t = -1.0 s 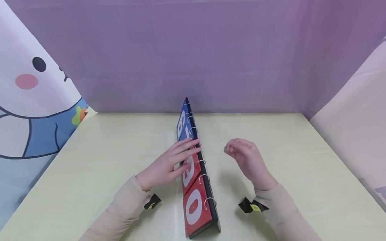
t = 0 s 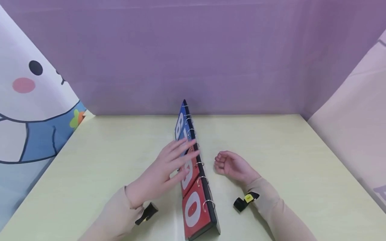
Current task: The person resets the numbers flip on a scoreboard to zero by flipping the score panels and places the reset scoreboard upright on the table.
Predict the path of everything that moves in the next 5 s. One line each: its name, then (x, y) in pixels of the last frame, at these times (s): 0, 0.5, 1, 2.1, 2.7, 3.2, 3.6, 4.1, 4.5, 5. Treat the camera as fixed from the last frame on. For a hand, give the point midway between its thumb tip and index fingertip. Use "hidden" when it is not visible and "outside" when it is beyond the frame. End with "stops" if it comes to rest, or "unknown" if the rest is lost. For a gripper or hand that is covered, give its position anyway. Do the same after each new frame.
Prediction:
red 9/0 score card: hidden hidden (215, 171) (214, 170) (219, 165) (223, 158) (229, 153) (229, 143) (227, 141) (225, 138)
left hand: (194, 162) (205, 210) (206, 212) stops
right hand: (218, 155) (212, 159) (206, 163) (212, 163) (221, 157) (227, 148) (236, 140) (245, 134) unknown

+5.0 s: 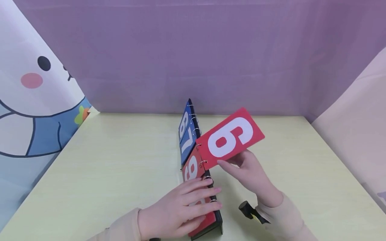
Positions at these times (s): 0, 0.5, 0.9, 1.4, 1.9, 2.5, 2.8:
red 9/0 score card: (230, 138) (219, 128) (179, 133) (171, 165) (186, 167) (192, 167) (192, 167)
right hand: (218, 153) (205, 154) (195, 159) (193, 169) (194, 172) (196, 164) (211, 138)

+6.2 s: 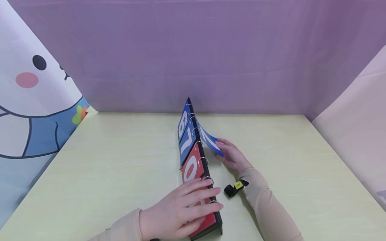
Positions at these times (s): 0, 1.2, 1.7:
blue 7/8 score card: (209, 140) (222, 127) (223, 118)
right hand: (214, 142) (239, 121) (228, 121)

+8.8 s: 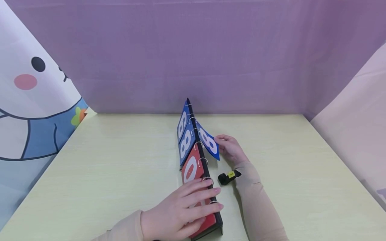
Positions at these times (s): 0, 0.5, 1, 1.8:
blue 8/9 score card: (208, 141) (208, 139) (211, 137) (219, 132)
right hand: (213, 139) (215, 137) (217, 134) (232, 126)

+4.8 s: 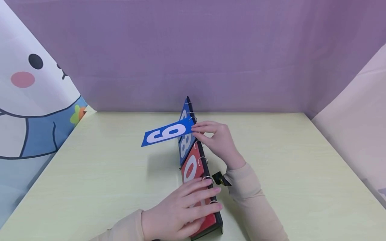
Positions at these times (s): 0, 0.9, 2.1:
blue 8/9 score card: (167, 133) (186, 142) (186, 141)
right hand: (191, 133) (191, 134) (203, 133)

